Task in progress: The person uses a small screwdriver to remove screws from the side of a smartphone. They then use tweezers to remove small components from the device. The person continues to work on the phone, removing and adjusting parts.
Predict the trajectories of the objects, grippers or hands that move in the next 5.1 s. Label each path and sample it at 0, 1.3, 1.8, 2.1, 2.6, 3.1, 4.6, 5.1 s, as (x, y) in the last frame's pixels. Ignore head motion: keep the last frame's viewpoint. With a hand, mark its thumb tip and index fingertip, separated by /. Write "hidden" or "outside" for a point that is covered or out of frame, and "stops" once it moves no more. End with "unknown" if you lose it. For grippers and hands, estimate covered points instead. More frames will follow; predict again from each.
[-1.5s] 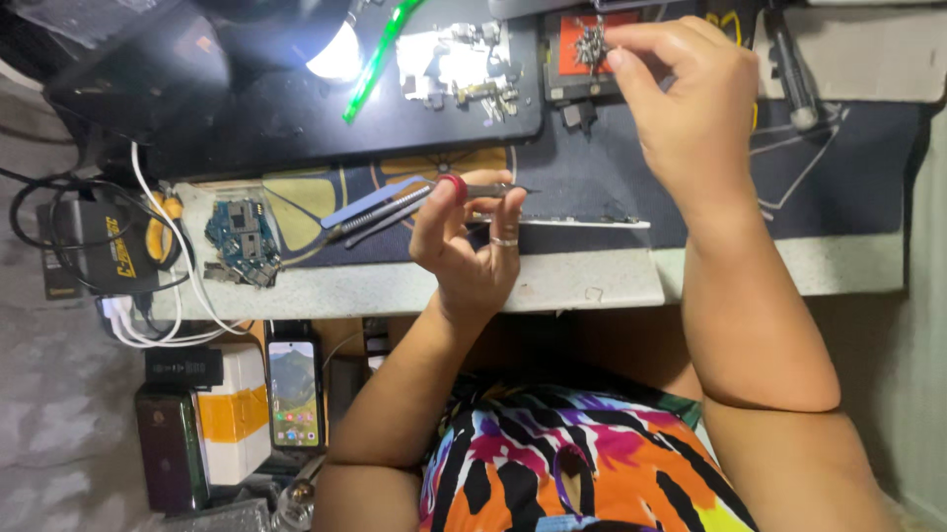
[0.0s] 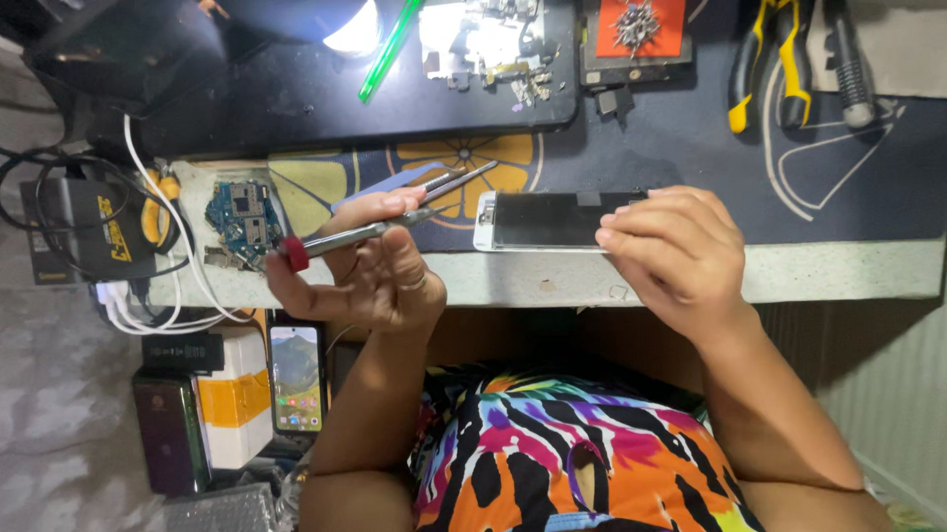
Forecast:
small silver screwdriver with red cap: (355, 236) (395, 209) (458, 195) (472, 201) (482, 197) (415, 217) (475, 210) (489, 217)
white-framed smartphone screen assembly: (570, 220) (577, 225) (583, 226) (583, 230) (588, 232) (597, 220) (613, 214) (615, 216)
left hand: (395, 238)/(271, 252) (431, 212)/(335, 196) (478, 203)/(415, 184) (492, 209)/(441, 193) (501, 205)/(458, 191) (444, 218)/(347, 213) (499, 223)/(429, 210) (514, 221)/(465, 204)
right hand: (604, 240)/(608, 236) (578, 272)/(600, 181) (577, 274)/(617, 192) (575, 277)/(615, 194) (574, 278)/(616, 195) (616, 238)/(627, 195) (632, 224)/(644, 208) (632, 226)/(644, 209)

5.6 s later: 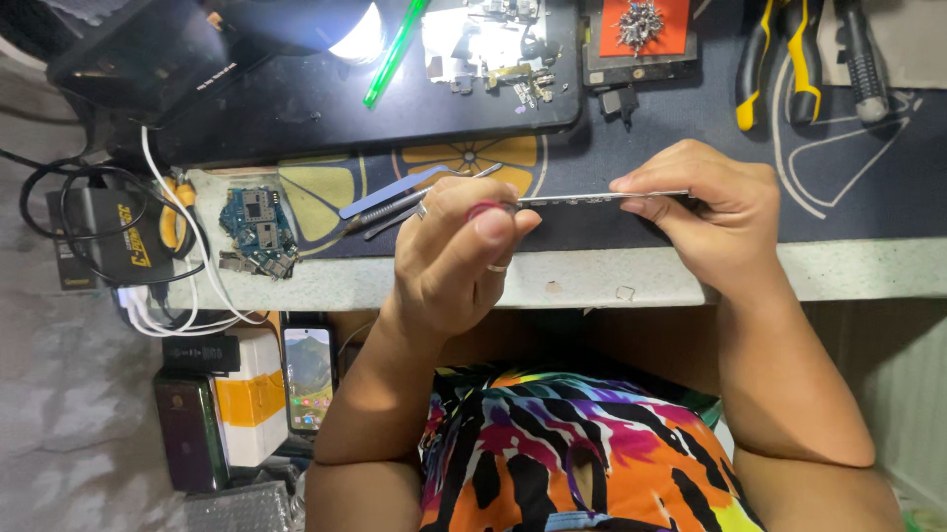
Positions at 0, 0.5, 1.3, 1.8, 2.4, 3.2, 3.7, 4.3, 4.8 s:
small silver screwdriver with red cap: (500, 210) (492, 182) (473, 192) (479, 195) (485, 199) (496, 186) (488, 184) (473, 196) (477, 198)
left hand: (537, 220)/(510, 211) (529, 202)/(500, 181) (506, 198)/(454, 175) (513, 204)/(465, 182) (521, 208)/(482, 198) (511, 208)/(502, 190) (530, 203)/(502, 185) (512, 203)/(459, 184) (515, 206)/(463, 183)
right hand: (625, 202)/(629, 184) (620, 201)/(624, 181) (518, 206)/(521, 192) (513, 207)/(523, 190) (515, 210)/(513, 185) (527, 202)/(544, 201) (524, 205)/(521, 194) (510, 208)/(518, 189) (512, 208)/(520, 190)

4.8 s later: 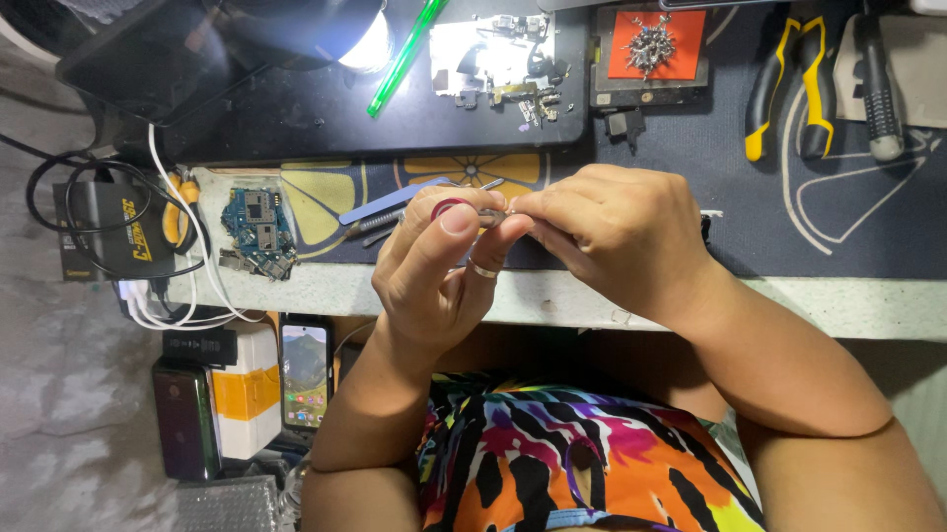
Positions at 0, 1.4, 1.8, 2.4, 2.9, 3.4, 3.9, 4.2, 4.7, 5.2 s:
small silver screwdriver with red cap: (484, 216) (483, 175) (486, 181) (493, 197) (496, 205) (477, 202) (458, 209) (457, 214) (478, 219) (479, 215)
left hand: (521, 223)/(470, 203) (524, 214)/(495, 189) (524, 223)/(494, 198) (531, 222)/(504, 200) (519, 212)/(484, 187) (507, 214)/(458, 180) (493, 220)/(404, 180) (492, 218)/(383, 195) (508, 222)/(412, 208) (510, 219)/(413, 204)
right hand: (518, 223)/(527, 206) (524, 219)/(536, 211) (523, 223)/(529, 207) (526, 227)/(526, 206) (520, 222)/(529, 207) (521, 220)/(523, 208) (521, 219)/(527, 198) (552, 177)/(555, 165) (726, 52)/(725, 39) (681, 51)/(681, 24)

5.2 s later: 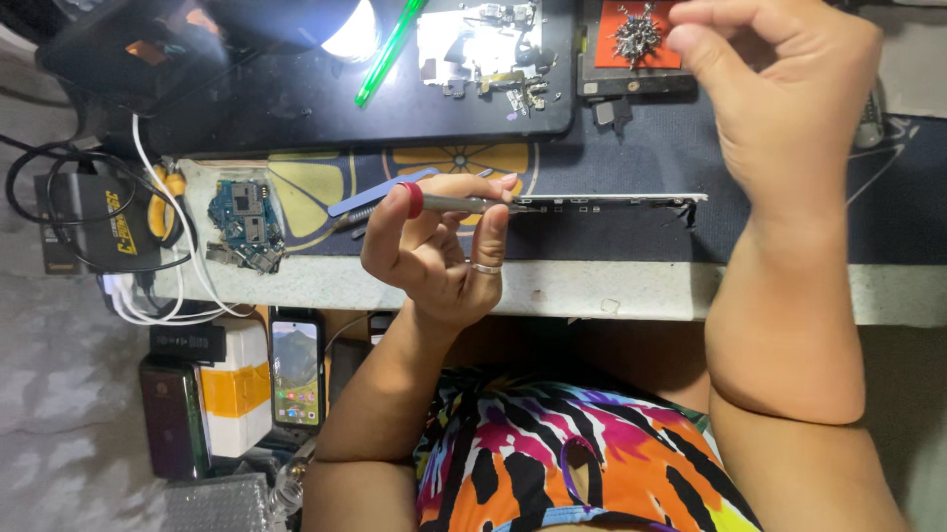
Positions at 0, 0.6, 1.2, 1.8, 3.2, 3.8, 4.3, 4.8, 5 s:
small silver screwdriver with red cap: (466, 204) (488, 201) (494, 201) (546, 170) (559, 146) (566, 165) (563, 171) (556, 176) (555, 177)
left hand: (498, 209)/(398, 192) (520, 207)/(427, 191) (523, 207)/(437, 185) (549, 203)/(560, 173) (582, 205)/(573, 151) (581, 187)/(570, 140) (587, 194)/(574, 149) (571, 193)/(556, 144) (575, 196)/(560, 140)
right hand: (663, 40)/(662, 13) (602, 226)/(557, 193) (601, 228)/(557, 196) (599, 228)/(576, 200) (595, 227)/(568, 194) (595, 223)/(569, 195) (587, 231)/(571, 187) (580, 214)/(569, 186) (578, 213)/(567, 187)

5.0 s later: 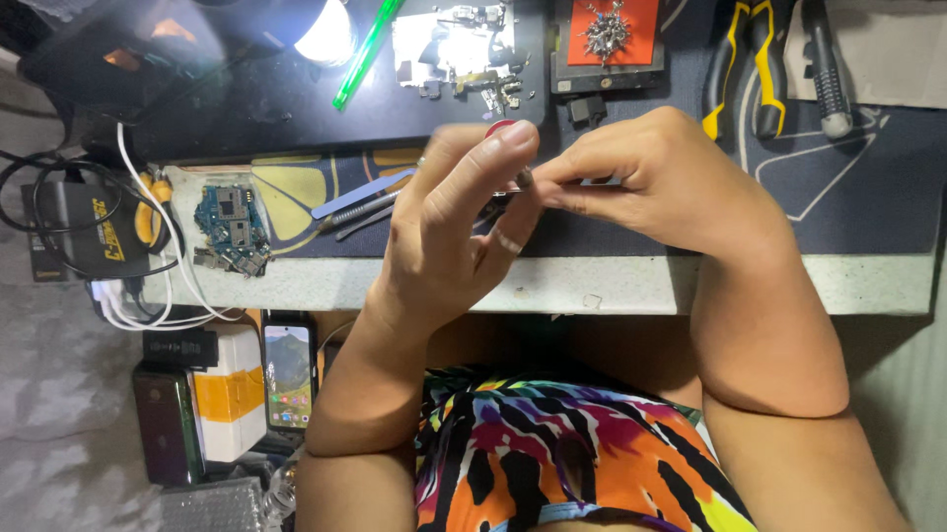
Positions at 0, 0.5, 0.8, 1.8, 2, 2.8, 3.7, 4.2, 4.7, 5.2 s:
small silver screwdriver with red cap: (519, 167) (498, 153) (476, 158) (472, 169) (483, 165) (596, 186) (627, 185) (613, 175) (622, 173) (626, 168)
left hand: (545, 186)/(517, 129) (532, 181)/(466, 118) (515, 179)/(411, 127) (512, 181)/(413, 132) (521, 181)/(413, 129) (608, 200)/(582, 163) (620, 205)/(646, 159) (612, 196)/(611, 149) (620, 195)/(637, 142) (622, 189)/(646, 133)
right hand: (556, 205)/(544, 178) (556, 207)/(533, 178) (553, 197)/(541, 175) (626, 200)/(626, 137) (600, 198)/(597, 166) (585, 207)/(594, 170) (575, 206)/(585, 175) (582, 208)/(587, 179) stops

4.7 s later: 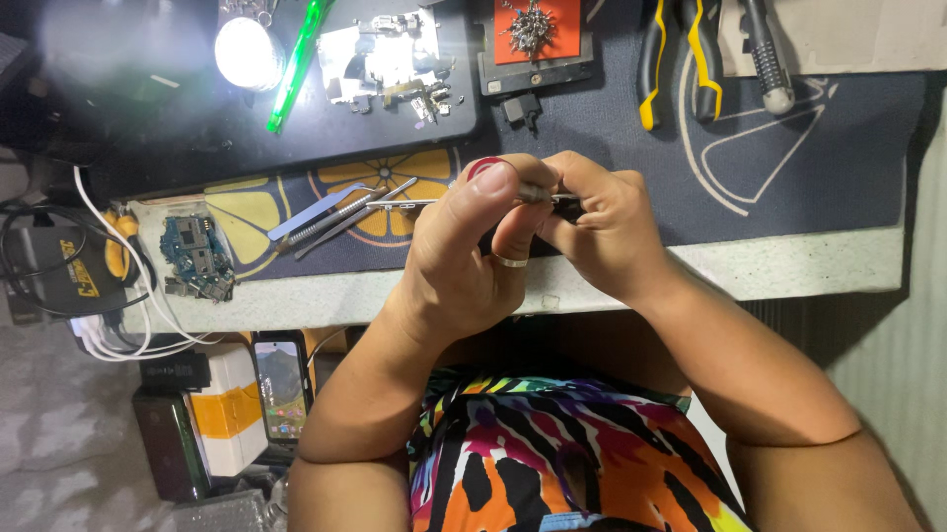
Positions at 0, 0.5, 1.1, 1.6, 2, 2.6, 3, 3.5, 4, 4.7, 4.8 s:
small silver screwdriver with red cap: (522, 189) (525, 183) (535, 178) (548, 163) (566, 160) (547, 139) (550, 145) (505, 164) (458, 167) (403, 174) (405, 178)
white-framed smartphone screen assembly: (481, 201) (481, 201) (482, 198) (458, 197) (420, 198) (474, 192) (473, 193) (477, 206) (472, 189) (484, 193) (481, 196)
left hand: (540, 204)/(509, 164) (541, 198)/(516, 155) (554, 198)/(530, 151) (542, 202)/(566, 160) (574, 196)/(582, 152) (554, 193)/(552, 149) (575, 192)/(564, 145) (552, 182)/(489, 128) (506, 177)/(385, 148) (451, 184)/(324, 152) (454, 185)/(323, 148)
right hand: (529, 211)/(529, 183) (527, 209)/(531, 185) (528, 204)/(523, 180) (539, 203)/(530, 158) (538, 202)/(533, 177) (538, 207)/(529, 182) (538, 202)/(527, 164) (525, 204)/(523, 173) (539, 191)/(531, 175) (571, 28)/(574, 17) (563, 6)/outside

